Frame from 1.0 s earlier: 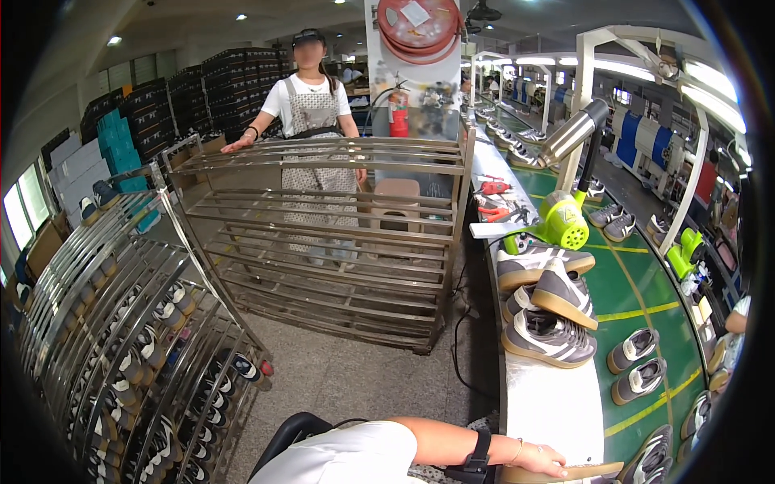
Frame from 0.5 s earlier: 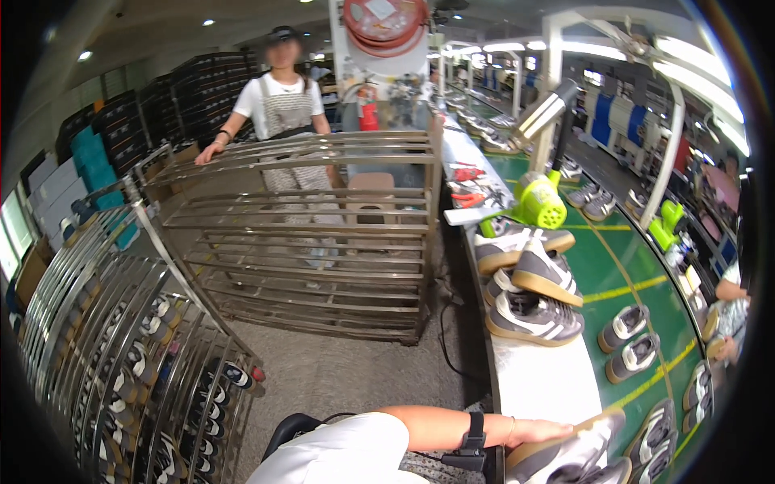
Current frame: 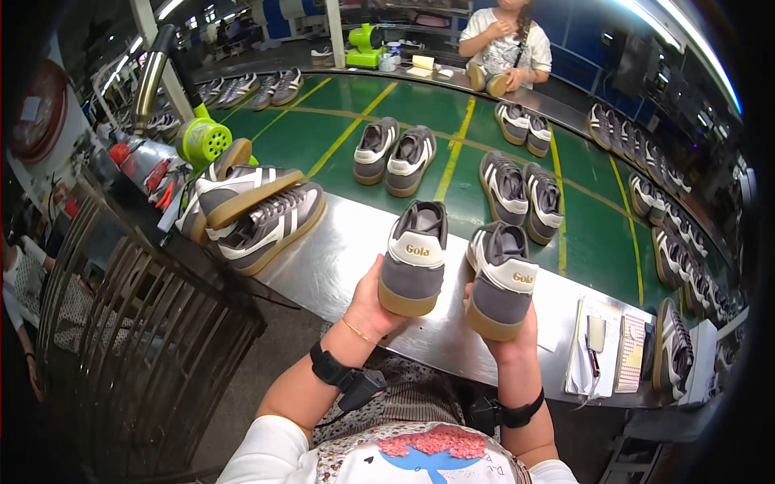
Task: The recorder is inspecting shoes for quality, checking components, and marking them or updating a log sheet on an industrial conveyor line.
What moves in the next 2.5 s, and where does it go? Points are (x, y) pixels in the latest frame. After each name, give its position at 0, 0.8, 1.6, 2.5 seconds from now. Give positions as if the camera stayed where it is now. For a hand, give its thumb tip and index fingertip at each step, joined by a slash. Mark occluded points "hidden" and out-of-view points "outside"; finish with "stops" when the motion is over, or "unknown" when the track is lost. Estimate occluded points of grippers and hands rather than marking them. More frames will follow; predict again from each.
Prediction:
grey Gola sneaker with white stripes and gum sole: (414, 258) (433, 260) (420, 264) (417, 258)
grey Gola sneaker with white stripes and gum sole: (500, 278) (491, 276) (473, 248) hidden
left hand: (390, 255)/(423, 251) (402, 257)/(437, 256) (453, 343)/(452, 332) (459, 333)/(445, 337)
right hand: (520, 283)/(497, 274) (514, 281)/(493, 269) (472, 352)/(479, 324) (483, 337)/(488, 332)

